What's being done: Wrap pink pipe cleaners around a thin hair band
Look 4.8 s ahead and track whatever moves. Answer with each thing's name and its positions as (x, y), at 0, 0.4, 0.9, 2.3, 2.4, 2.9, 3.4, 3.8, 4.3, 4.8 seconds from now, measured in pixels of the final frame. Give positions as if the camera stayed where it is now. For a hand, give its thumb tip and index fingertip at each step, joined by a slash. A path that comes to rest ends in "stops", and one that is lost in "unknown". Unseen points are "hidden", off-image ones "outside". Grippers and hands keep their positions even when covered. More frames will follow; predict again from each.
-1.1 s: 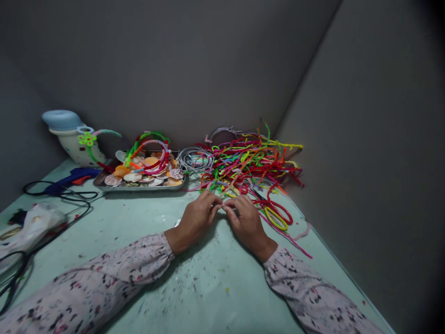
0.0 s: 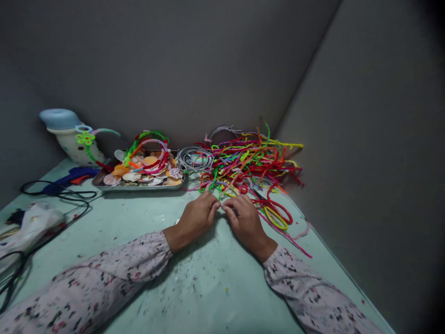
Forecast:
left hand: (219, 204)/(218, 208) (219, 203)/(219, 209) (218, 202)/(218, 211) (220, 205)/(220, 206) (219, 204)/(219, 206) (220, 204)/(218, 208) (217, 203)/(217, 209) (220, 205)/(222, 200) stops

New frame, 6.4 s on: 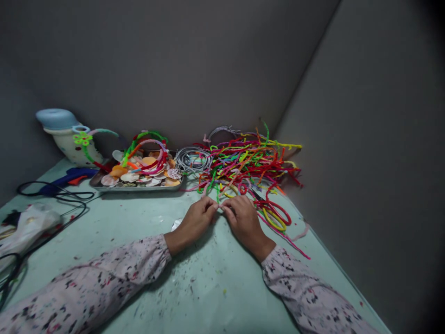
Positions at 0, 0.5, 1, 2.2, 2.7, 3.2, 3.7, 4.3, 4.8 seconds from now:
thin hair band wrapped in pastel pipe cleaners: (219, 207) (229, 187) (233, 180) (227, 169) (216, 175) (216, 172) (211, 177) (211, 176) (224, 163)
left hand: (217, 204)/(218, 211) (208, 192)/(209, 199) (223, 214)/(222, 215) (202, 183)/(202, 186) (198, 181)/(201, 190) (198, 180)/(201, 190) (198, 180)/(199, 188) (195, 178)/(196, 181) (211, 198)/(208, 183)
right hand: (224, 207)/(223, 208) (241, 196)/(238, 200) (242, 193)/(240, 202) (244, 193)/(235, 198) (237, 194)/(228, 199) (229, 198)/(226, 208) (223, 204)/(223, 212) (223, 208)/(223, 213) (235, 197)/(231, 203)

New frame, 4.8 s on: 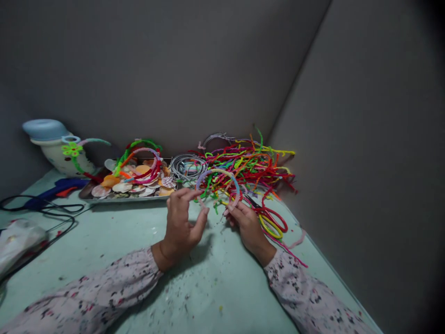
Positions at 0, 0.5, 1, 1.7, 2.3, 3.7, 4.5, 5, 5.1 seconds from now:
thin hair band wrapped in pastel pipe cleaners: (218, 172) (213, 180) (213, 176) (191, 169) (226, 189) (208, 187) (221, 194) stops
pink pipe cleaner: (297, 243) (297, 243) (297, 243) hidden hidden (275, 195) (283, 189) (293, 163) (294, 166)
left hand: (205, 209)/(202, 193) (216, 223)/(215, 225) (215, 221)/(211, 229) (202, 206)/(203, 207) (223, 239)/(221, 239) (214, 231)/(222, 227) (219, 234)/(221, 233) (219, 230)/(222, 228) (219, 229)/(222, 228)
right hand: (230, 206)/(227, 212) (219, 217)/(218, 220) (218, 218)/(216, 220) (244, 205)/(244, 205) (248, 198)/(245, 199) (282, 174)/(281, 173) (306, 165)/(308, 166) (339, 161)/(344, 159) (339, 161)/(343, 159)

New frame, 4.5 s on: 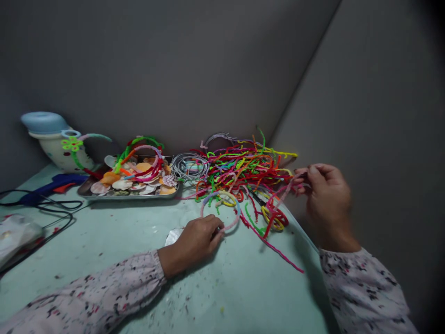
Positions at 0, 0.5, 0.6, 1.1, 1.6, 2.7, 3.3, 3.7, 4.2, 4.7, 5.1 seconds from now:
pink pipe cleaner: (286, 190) (297, 165) (298, 168) (277, 188) (296, 188) hidden hidden hidden hidden hidden hidden
pink pipe cleaner: hidden hidden hidden hidden hidden hidden hidden hidden (235, 147) (236, 124) (284, 122)
left hand: (221, 234)/(223, 233) (220, 230)/(224, 229) (220, 229)/(224, 228) (222, 229)/(226, 212) (217, 227)/(224, 220) (215, 225)/(222, 221) (213, 220)/(219, 216) (214, 220)/(219, 217) (214, 221)/(219, 217) (213, 221)/(219, 217) (212, 212)/(217, 211)
right hand: (310, 167)/(311, 168) (345, 164)/(349, 162) (345, 164)/(348, 162) (305, 169)/(303, 170) (314, 177)/(322, 167) (230, 161)/(227, 161) (227, 161)/(228, 159) (232, 155)/(230, 155) (234, 146)/(233, 147) (239, 128)/(237, 130) (274, 123)/(274, 130)

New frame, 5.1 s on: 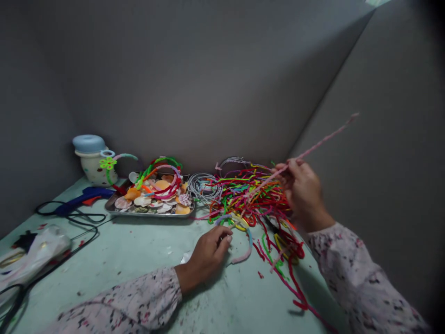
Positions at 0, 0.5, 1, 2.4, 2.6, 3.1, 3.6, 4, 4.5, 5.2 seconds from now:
pink pipe cleaner: (300, 157) (269, 211) (267, 213) (272, 218) (295, 234) (302, 237) (305, 243) (302, 241) (298, 231) (301, 233)
left hand: (229, 238)/(233, 237) (232, 241)/(232, 232) (231, 237)/(233, 243) (231, 235)/(231, 243) (233, 237)/(235, 243) (230, 235)/(228, 245) (232, 238)/(230, 246) (232, 235)/(230, 245) (234, 240)/(234, 237) (233, 237)/(232, 243)
right hand: (291, 158)/(290, 162) (267, 208)/(265, 210) (264, 213)/(262, 215) (248, 225)/(244, 223) (238, 234)/(235, 233) (238, 233)/(234, 232) (240, 231)/(236, 230) (240, 231)/(236, 232) (239, 233)/(236, 236) (237, 234)/(235, 235)

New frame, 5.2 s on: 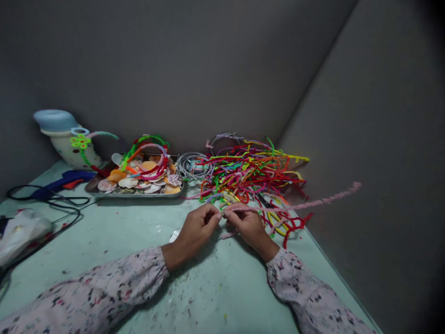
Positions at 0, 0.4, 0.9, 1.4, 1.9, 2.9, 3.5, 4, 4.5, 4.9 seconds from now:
pink pipe cleaner: (292, 207) (306, 217) (294, 201) (280, 196) (316, 238) (279, 199) (280, 208) (271, 199) (270, 199) (265, 200)
left hand: (221, 214)/(220, 221) (218, 216)/(217, 222) (218, 211)/(218, 212) (219, 213)/(221, 215) (218, 210)/(217, 219) (220, 213)/(220, 215) (224, 221)/(220, 226) (223, 217)/(220, 211) (221, 216)/(220, 219) (225, 217)/(219, 220)

